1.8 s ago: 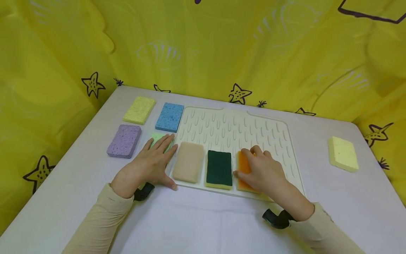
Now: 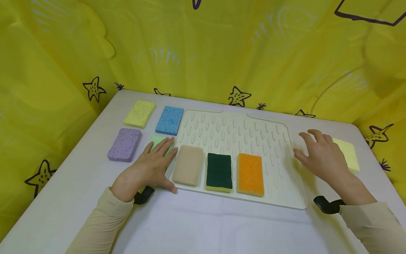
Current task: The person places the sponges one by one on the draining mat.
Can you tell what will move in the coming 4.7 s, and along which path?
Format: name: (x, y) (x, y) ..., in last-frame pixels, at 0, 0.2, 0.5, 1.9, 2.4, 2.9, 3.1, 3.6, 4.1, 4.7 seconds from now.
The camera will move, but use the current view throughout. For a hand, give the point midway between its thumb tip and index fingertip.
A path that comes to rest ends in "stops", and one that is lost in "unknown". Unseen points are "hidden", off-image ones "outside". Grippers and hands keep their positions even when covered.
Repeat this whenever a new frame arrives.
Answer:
pale yellow sponge: (346, 154) (346, 154) (346, 154) hidden (341, 155) (341, 156) (341, 156) (341, 155) (333, 152) (327, 153)
right hand: (302, 143) (309, 144) (318, 145) unknown

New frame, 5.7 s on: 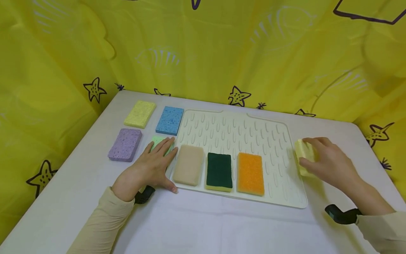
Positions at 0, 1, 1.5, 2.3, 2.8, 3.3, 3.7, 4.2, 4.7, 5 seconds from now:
pale yellow sponge: (308, 157) (293, 168) (287, 175) (284, 178) stops
mint green sponge: (159, 145) (159, 145) (159, 145) (159, 145) (159, 145) (159, 145) (164, 156) (166, 155) (166, 153) (169, 149)
right hand: (304, 149) (290, 161) (283, 166) (276, 171) (288, 160) (297, 152) (293, 152) stops

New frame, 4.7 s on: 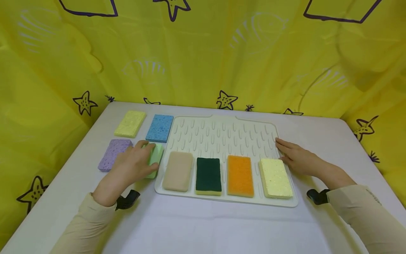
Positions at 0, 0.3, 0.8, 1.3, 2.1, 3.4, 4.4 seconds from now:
mint green sponge: (151, 160) (153, 155) (160, 147) (168, 139) (189, 131) (219, 131) (246, 137)
left hand: (158, 155) (159, 150) (167, 139) (178, 136) (201, 139) (229, 136) (253, 140)

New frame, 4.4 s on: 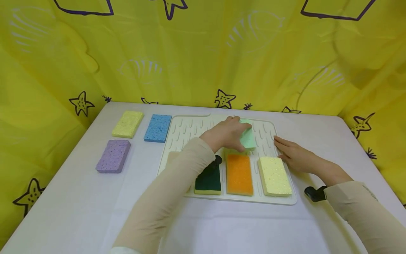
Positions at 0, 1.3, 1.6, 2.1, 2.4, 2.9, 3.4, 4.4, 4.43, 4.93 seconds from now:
mint green sponge: (245, 135) (265, 137) stops
left hand: (252, 139) (271, 142) (272, 141) (268, 135) (264, 130) (244, 123) (223, 121) unknown

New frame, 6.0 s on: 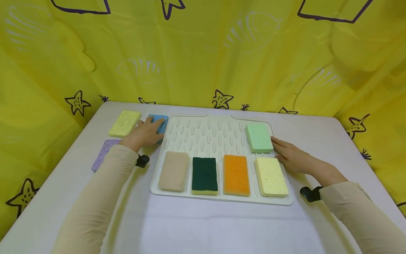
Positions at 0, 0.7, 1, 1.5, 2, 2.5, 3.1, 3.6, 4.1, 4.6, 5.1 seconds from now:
blue sponge: (156, 128) (154, 127) (156, 126) (162, 124) (170, 125) (173, 125) (182, 127) (185, 129) (192, 130) (201, 130) (212, 132)
left hand: (165, 126) (166, 127) (168, 126) (173, 124) (181, 126) (186, 130) (191, 133) (195, 133) (202, 135) (212, 135) (222, 136)

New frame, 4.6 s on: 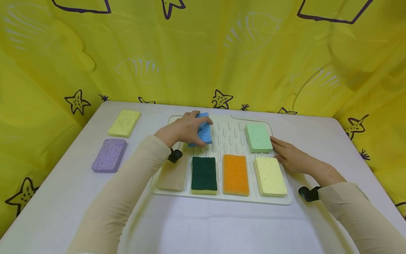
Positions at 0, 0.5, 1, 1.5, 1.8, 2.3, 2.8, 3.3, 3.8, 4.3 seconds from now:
blue sponge: (201, 130) (211, 131) (221, 132) (230, 133) (233, 135) stops
left hand: (212, 135) (222, 136) (232, 137) (241, 139) (244, 140) (245, 142) (246, 142) (244, 135) unknown

